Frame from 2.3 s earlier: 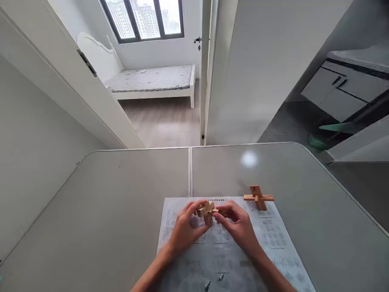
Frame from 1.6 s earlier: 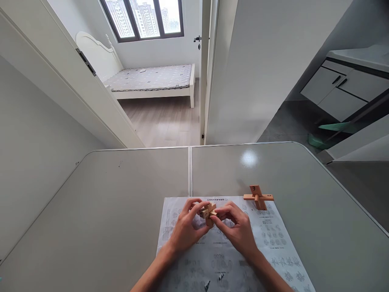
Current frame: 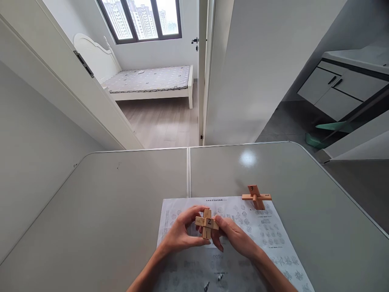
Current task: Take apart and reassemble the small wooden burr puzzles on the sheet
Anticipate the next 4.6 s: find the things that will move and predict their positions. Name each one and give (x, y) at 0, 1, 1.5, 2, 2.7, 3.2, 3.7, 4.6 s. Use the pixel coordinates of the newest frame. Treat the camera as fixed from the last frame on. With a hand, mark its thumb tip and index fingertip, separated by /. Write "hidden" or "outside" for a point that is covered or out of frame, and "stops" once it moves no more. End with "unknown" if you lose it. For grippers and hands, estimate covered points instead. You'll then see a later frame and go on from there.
pale wooden block burr puzzle: (207, 223) (235, 194) (235, 189) (236, 192) stops
left hand: (209, 242)/(209, 212) (201, 212)/(204, 209) (201, 209)/(204, 208) (202, 210)/(205, 209) (184, 198)/(186, 198) stops
right hand: (216, 216)/(215, 243) (235, 194)/(229, 202) (235, 188)/(229, 195) (235, 193)/(233, 199) (225, 203)/(225, 207) stops

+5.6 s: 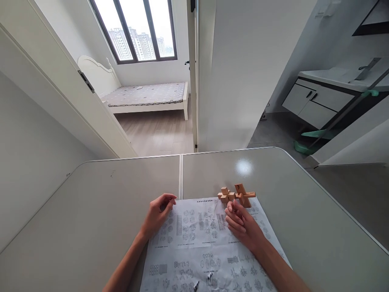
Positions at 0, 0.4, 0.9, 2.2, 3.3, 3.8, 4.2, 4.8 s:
brown wooden slat with T-shaped notch: (244, 195) (244, 195) (244, 195) (244, 195) (243, 193) (241, 198) (221, 214) (215, 218)
brown wooden slat with side notch: (241, 195) (241, 195) (241, 195) (241, 195) (239, 194) (238, 200) (219, 226) (213, 227)
brown wooden slat with closed slot: (243, 195) (243, 195) (243, 195) (243, 195) (240, 191) (241, 203) (217, 220) (212, 223)
left hand: (174, 201)/(176, 201) (174, 200)/(175, 201) (174, 200)/(175, 201) (173, 200)/(175, 202) (174, 200)/(175, 201) (174, 200)/(176, 202) (188, 214)/(188, 207) (217, 251)/(218, 205)
right hand: (234, 201)/(233, 213) (233, 200)/(232, 211) (233, 199)/(233, 209) (234, 197)/(232, 208) (242, 194)/(242, 209) (228, 206)/(226, 223) (212, 227)/(215, 240) (212, 234)/(220, 242)

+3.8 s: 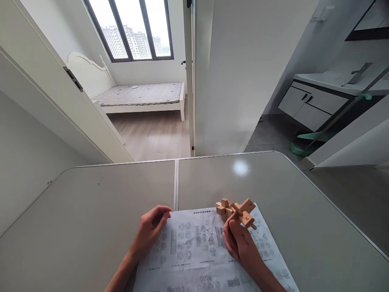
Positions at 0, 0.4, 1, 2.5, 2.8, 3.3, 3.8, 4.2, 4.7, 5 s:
brown wooden slat with T-shaped notch: (243, 210) (221, 229) (214, 234) (213, 231) (213, 233) (214, 232) (218, 223) (218, 225) stops
brown wooden slat with side notch: (239, 213) (219, 244) (213, 247) (210, 241) (210, 242) (212, 243) (212, 232) stops
brown wooden slat with closed slot: (243, 216) (217, 237) (211, 240) (205, 234) (206, 236) (205, 237) (210, 223) stops
left hand: (169, 214)/(171, 215) (184, 232)/(184, 223) (219, 283)/(219, 222) (215, 269)/(210, 214) (216, 270)/(209, 214) (217, 275)/(214, 219) (212, 250)/(212, 228) (210, 255)/(209, 227) (209, 251)/(209, 228) (209, 255)/(206, 233)
right hand: (229, 221)/(227, 241) (212, 247)/(215, 262) (211, 254)/(221, 265) (220, 233)/(223, 250) (220, 232)/(222, 250) (219, 234)/(212, 245) (221, 233)/(218, 246) (221, 235)/(220, 249) stops

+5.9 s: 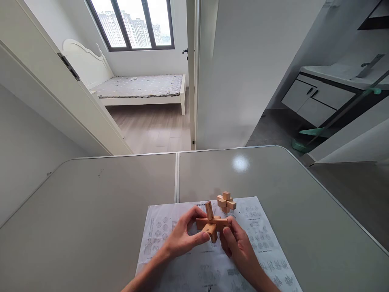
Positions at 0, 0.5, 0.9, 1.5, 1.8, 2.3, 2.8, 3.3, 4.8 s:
brown wooden slat with T-shaped notch: (215, 221) (208, 231) (208, 231) (212, 227) (215, 229) (204, 251) (203, 246) (201, 243) (205, 247)
brown wooden slat with side notch: (209, 230) (212, 221) (212, 221) (206, 215) (204, 212) (199, 208) (192, 204) (192, 203) (204, 235)
brown wooden slat with closed slot: (211, 219) (209, 216) (210, 215) (213, 213) (211, 210) (198, 206) (192, 203) (193, 202) (199, 233)
left hand: (210, 235)/(205, 223) (213, 233)/(206, 231) (214, 231)/(208, 231) (215, 230)/(216, 227) (212, 226)/(214, 223) (190, 202)/(194, 203) (183, 199)/(190, 201) (181, 195)/(193, 200) (195, 210)/(203, 224)
right hand: (223, 226)/(223, 236) (216, 233)/(217, 248) (215, 234)/(217, 248) (225, 225)/(223, 241) (226, 225)/(223, 241) (208, 246)/(213, 260) (207, 244)/(215, 256) (209, 239)/(206, 239) (214, 234)/(214, 244)

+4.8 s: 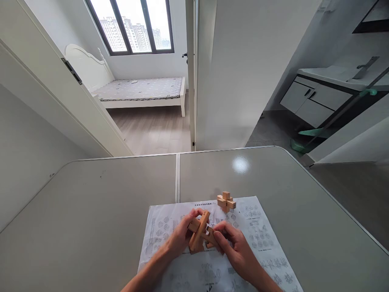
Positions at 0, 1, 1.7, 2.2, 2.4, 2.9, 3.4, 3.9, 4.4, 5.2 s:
brown wooden slat with T-shaped notch: (202, 245) (202, 245) (202, 245) (202, 245) (202, 245) (205, 241) (183, 225) stops
brown wooden slat with side notch: (204, 233) (204, 234) (213, 223) (213, 222) (212, 223) (212, 222) (203, 234) (204, 245) (191, 243) (188, 236)
brown wooden slat with closed slot: (199, 230) (189, 224) (193, 222) (203, 233) (204, 234) (201, 230) (179, 214) (178, 217) (178, 217) (180, 215)
left hand: (195, 209)/(203, 222) (191, 209)/(192, 222) (192, 217)/(197, 224) (205, 228)/(207, 230) (207, 229)/(208, 231) (212, 247)/(208, 228) (186, 227)/(188, 209) (206, 245)/(206, 235) (191, 234)/(187, 242) (193, 238)/(191, 223)
right hand: (215, 232)/(215, 242) (213, 233)/(212, 243) (220, 224)/(218, 234) (221, 224)/(219, 234) (221, 224)/(219, 233) (221, 225)/(218, 233) (215, 233)/(212, 239) (212, 236)/(210, 241) (212, 237)/(208, 236) (215, 234)/(212, 235)

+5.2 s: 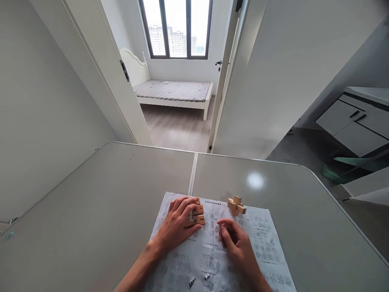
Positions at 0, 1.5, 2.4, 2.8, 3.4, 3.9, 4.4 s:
pale wooden block burr puzzle: (236, 206) (220, 228) (211, 238) (211, 234) (211, 233) (210, 233) (216, 244)
brown wooden slat with T-shaped notch: (196, 210) (176, 198) stops
brown wooden slat with side notch: (196, 220) (178, 205) stops
brown wooden slat with closed slot: (191, 201) (172, 192) stops
left hand: (199, 225)/(200, 211) (214, 253)/(211, 215) (212, 258)/(219, 229) (215, 256)/(214, 220) (213, 255)/(216, 224) (214, 254)/(214, 226) (217, 262)/(222, 229)
right hand: (221, 226)/(217, 228) (237, 232)/(234, 240) (211, 246)/(208, 254) (208, 244)/(208, 238) (216, 236)/(216, 249) (216, 237)/(216, 249) (220, 232)/(227, 250)

